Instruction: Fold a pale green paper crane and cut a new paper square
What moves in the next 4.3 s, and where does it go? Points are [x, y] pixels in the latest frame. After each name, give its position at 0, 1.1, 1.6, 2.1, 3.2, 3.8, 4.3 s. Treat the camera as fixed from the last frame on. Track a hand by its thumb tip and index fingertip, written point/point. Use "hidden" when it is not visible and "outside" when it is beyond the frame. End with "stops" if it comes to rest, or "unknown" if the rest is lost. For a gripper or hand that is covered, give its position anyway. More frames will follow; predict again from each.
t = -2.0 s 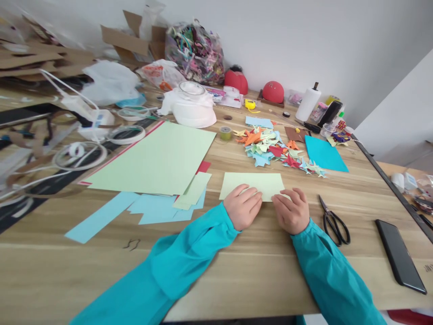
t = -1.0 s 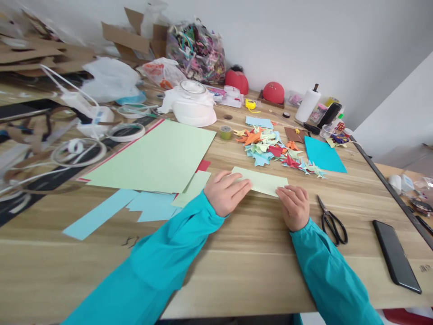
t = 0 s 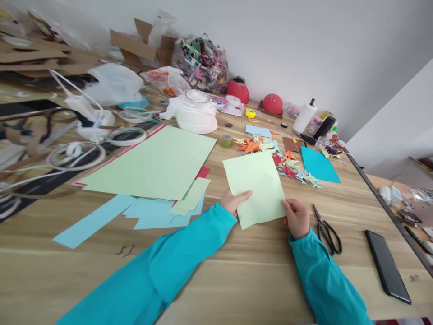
pale green paper sheet: [255, 188] [252, 182] [248, 179] [244, 177] [238, 175] [244, 176] [245, 181]
black scissors: [325, 228] [322, 224] [305, 212] [289, 205] [280, 221] [284, 216] [283, 217]
left hand: [255, 191]/[251, 185] [248, 184]/[245, 181] [243, 181]/[240, 178] [240, 178]/[238, 174] [233, 174]/[229, 169] [240, 178]/[236, 174] [240, 179]/[242, 176]
right hand: [283, 201]/[280, 202] [322, 223]/[324, 218] [310, 215]/[309, 207] [295, 201]/[283, 196] [294, 208]/[260, 216] [294, 205]/[270, 198] [294, 207]/[275, 195]

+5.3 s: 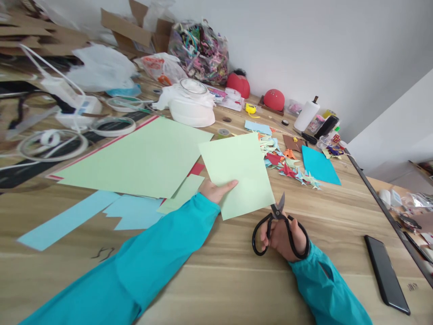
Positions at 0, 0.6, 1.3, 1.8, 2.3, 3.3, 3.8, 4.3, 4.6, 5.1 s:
pale green paper sheet: hidden [241, 179] [240, 177] [239, 176] [237, 175] [239, 179] [241, 181] [240, 181] [243, 185] [247, 189]
right hand: [293, 218]/[263, 207] [297, 218]/[267, 203] [302, 210]/[266, 202] [302, 208]/[269, 199] [304, 208]/[272, 198] [302, 208]/[263, 207] [303, 207]/[268, 202] [301, 209]/[266, 207] [299, 213]/[268, 211] [301, 206]/[269, 203]

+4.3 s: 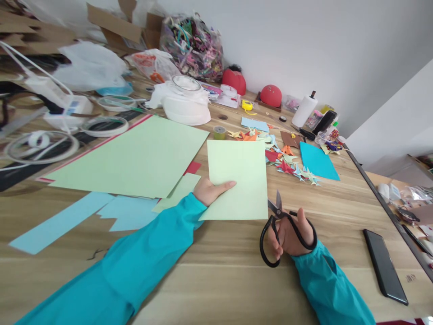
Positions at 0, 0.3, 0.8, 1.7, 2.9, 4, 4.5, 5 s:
pale green paper sheet: [237, 179] [240, 182] [244, 186] [249, 194] [243, 194] [248, 213] [247, 212] [245, 217]
left hand: [235, 184]/[230, 173] [240, 186]/[234, 176] [243, 189]/[239, 181] [241, 186]/[242, 183] [239, 185]/[237, 179] [239, 186]/[240, 183] [242, 188]/[238, 180] [242, 190]/[241, 182]
right hand: [299, 205]/[264, 204] [296, 209]/[265, 208] [299, 202]/[267, 200] [304, 202]/[268, 205] stops

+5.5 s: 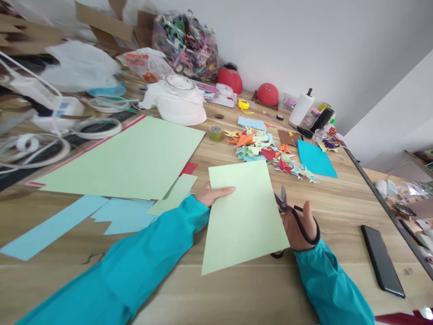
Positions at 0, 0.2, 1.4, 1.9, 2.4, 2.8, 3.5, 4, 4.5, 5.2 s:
pale green paper sheet: [243, 213] [246, 224] [243, 218] [248, 208] [245, 199] [242, 197] [243, 212] [244, 223] [241, 224] [248, 231]
left hand: [239, 189]/[236, 181] [241, 195]/[241, 186] [234, 186]/[236, 178] [240, 200]/[238, 190] [236, 189]/[234, 184] [232, 186]/[231, 181] [231, 189]/[238, 189] [236, 197]/[239, 189] [238, 199]/[239, 186] [243, 202]/[243, 192]
right hand: [305, 200]/[271, 196] [304, 200]/[271, 196] [313, 197]/[278, 190] [308, 196]/[278, 188] [310, 198]/[275, 191] [302, 202]/[269, 202] [305, 199]/[270, 206] [303, 200]/[270, 205] [299, 202]/[269, 218] [302, 201]/[271, 216]

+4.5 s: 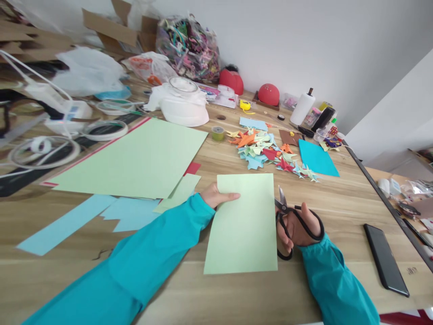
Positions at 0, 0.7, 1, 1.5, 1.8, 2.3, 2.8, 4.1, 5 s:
pale green paper sheet: [244, 222] [251, 229] [253, 233] [254, 231] [254, 231] [254, 231] [250, 233] [250, 236] [255, 243]
left hand: [241, 197]/[241, 186] [246, 201]/[245, 191] [244, 194]/[248, 191] [246, 198]/[248, 191] [244, 192]/[248, 190] [245, 196]/[247, 188] [245, 197]/[245, 188] [245, 198]/[246, 189] [246, 195]/[248, 194]

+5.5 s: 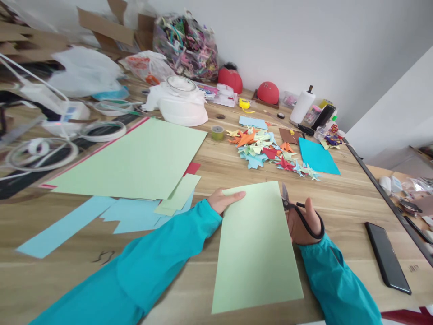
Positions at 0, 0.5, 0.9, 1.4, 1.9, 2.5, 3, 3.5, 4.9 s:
pale green paper sheet: [254, 244] [256, 239] [254, 250] [251, 254] [252, 229] [260, 226] [258, 226] [254, 219] [261, 200]
black scissors: [295, 211] [296, 209] [296, 210] [296, 209] [304, 201] [309, 204] [320, 209] [323, 211] [323, 211]
left hand: [247, 193]/[247, 194] [245, 190]/[245, 192] [249, 197]/[249, 193] [251, 201]/[251, 198] [244, 192]/[243, 190] [248, 209]/[247, 197] [253, 206]/[247, 195] [240, 214]/[240, 194] [238, 211]/[248, 207]
right hand: [308, 196]/[269, 207] [309, 195]/[273, 197] [309, 195]/[272, 199] [309, 195]/[273, 203] [316, 190]/[296, 184] [304, 208]/[317, 196] [319, 212]/[323, 208] [274, 198]/[278, 193] [300, 198]/[281, 196]

